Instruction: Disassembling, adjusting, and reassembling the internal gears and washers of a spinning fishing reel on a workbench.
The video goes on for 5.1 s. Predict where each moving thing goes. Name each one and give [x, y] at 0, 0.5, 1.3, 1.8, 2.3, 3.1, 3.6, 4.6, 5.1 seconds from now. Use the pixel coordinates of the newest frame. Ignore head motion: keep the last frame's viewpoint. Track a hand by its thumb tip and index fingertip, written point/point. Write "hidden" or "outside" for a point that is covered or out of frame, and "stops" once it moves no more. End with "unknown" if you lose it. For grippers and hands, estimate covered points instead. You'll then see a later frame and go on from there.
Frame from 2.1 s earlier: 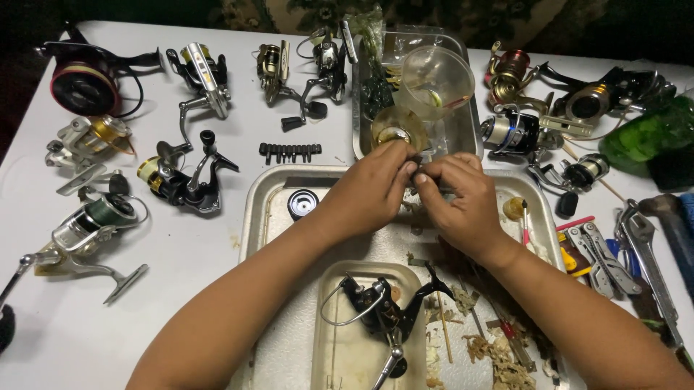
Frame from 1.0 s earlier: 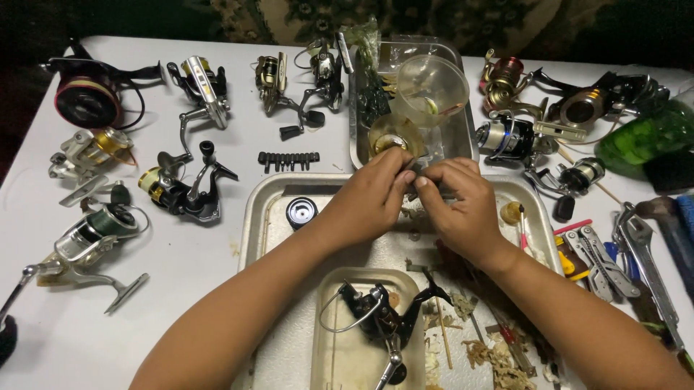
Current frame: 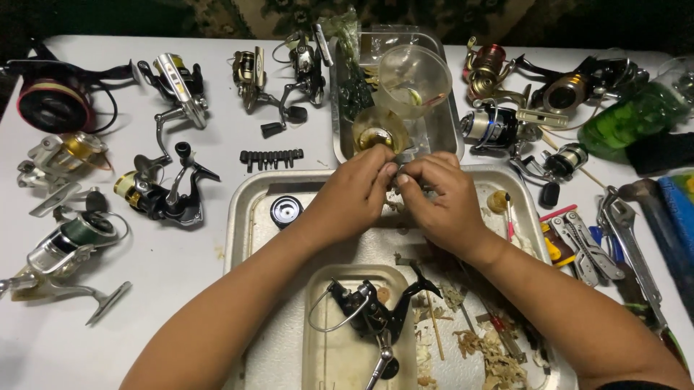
small dark metal reel part: [399, 169] [397, 170] [400, 164] [399, 167] [400, 166] [399, 169] [400, 169] [408, 158] [409, 157]
left hand: [393, 168]/[395, 172] [391, 167]/[393, 174] [393, 167]/[393, 169] [392, 168]/[394, 170] [392, 169]/[393, 167] [393, 169]/[391, 172] [392, 170]/[393, 175] [387, 153]/[392, 161] [391, 157]/[398, 161]
right hand: [398, 174]/[398, 186] [395, 178]/[397, 188] [405, 169]/[404, 180] [400, 174]/[400, 183] [402, 172]/[402, 183] [399, 176]/[400, 187] [400, 177]/[400, 188] [414, 155]/[413, 155] [413, 158]/[408, 146]

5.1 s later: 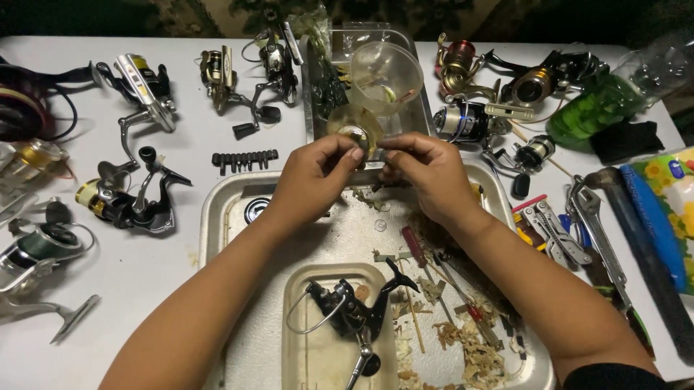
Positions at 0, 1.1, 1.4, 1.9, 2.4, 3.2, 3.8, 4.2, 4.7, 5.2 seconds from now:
small dark metal reel part: [382, 154] [371, 163] [373, 162] [372, 166] [373, 163] [372, 172] [376, 166] stops
left hand: [363, 154]/[370, 158] [364, 164]/[365, 170] [366, 166]/[368, 164] [364, 167]/[369, 169] [365, 167]/[371, 164] [368, 172]/[367, 175] [370, 171]/[372, 172] [367, 170]/[365, 175] [368, 170]/[367, 170] [370, 171]/[371, 170]
right hand: [385, 155]/[381, 143] [368, 169]/[370, 183] [372, 168]/[376, 184] [373, 169]/[375, 185] [377, 165]/[378, 180] [372, 175]/[378, 195] [380, 169]/[382, 187] stops

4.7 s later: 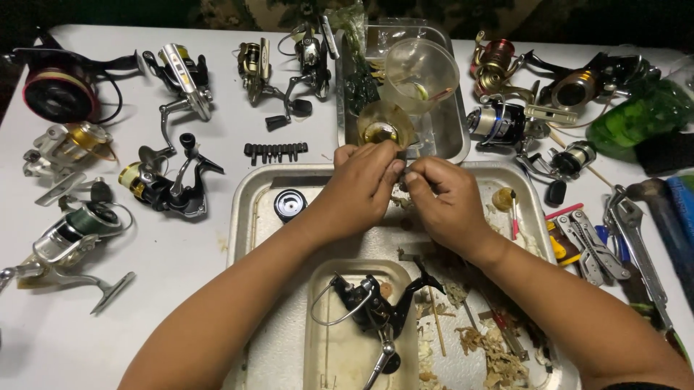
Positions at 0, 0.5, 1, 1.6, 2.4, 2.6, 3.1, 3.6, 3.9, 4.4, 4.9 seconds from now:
right hand: [409, 170]/[411, 189] [413, 167]/[413, 188] [412, 167]/[415, 186] [410, 169]/[413, 188] [409, 168]/[413, 189] [411, 164]/[412, 184] [410, 167]/[422, 193] [414, 168]/[428, 196] [414, 166]/[416, 189] [416, 166]/[417, 186] [417, 165]/[414, 184]

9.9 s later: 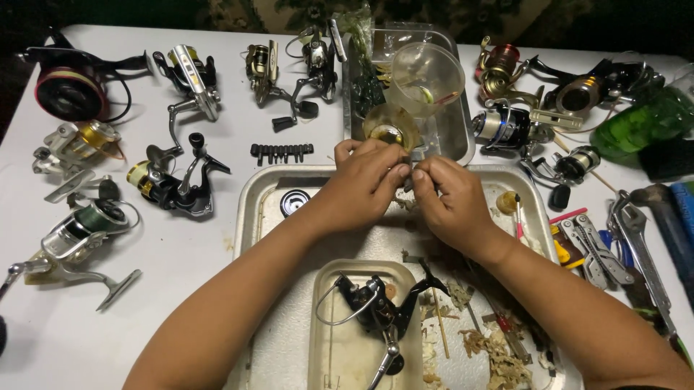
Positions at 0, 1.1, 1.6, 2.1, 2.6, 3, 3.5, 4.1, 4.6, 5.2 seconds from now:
small dark metal reel part: [413, 166] [414, 167] [415, 168] [414, 163] [426, 148] [442, 142] [435, 137] [420, 153] [412, 162] [413, 164]
left hand: [405, 172]/[401, 177] [408, 172]/[400, 178] [407, 173]/[400, 178] [401, 161]/[397, 168] [402, 146]/[402, 144] [405, 176]/[407, 173] [403, 172]/[407, 168] [403, 153]/[404, 150] [405, 163]/[410, 157] [405, 167]/[408, 162]
right hand: [417, 168]/[415, 186] [419, 167]/[419, 188] [421, 166]/[417, 189] [423, 161]/[420, 182] [431, 145]/[424, 151] [451, 138]/[445, 145] [447, 130]/[442, 134] [425, 157]/[425, 141] [414, 168]/[420, 144] [416, 168]/[416, 171]

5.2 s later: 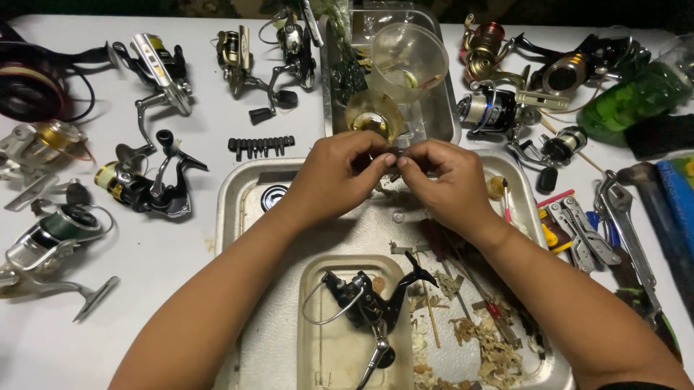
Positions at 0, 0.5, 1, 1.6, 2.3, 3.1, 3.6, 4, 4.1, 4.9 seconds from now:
right hand: [401, 159]/[400, 162] [400, 158]/[398, 167] [401, 159]/[396, 167] [403, 162]/[401, 180] [401, 163]/[396, 185] [402, 159]/[397, 177] [407, 155]/[402, 176] [398, 161]/[394, 184] [401, 157]/[397, 179] [399, 160]/[394, 179]

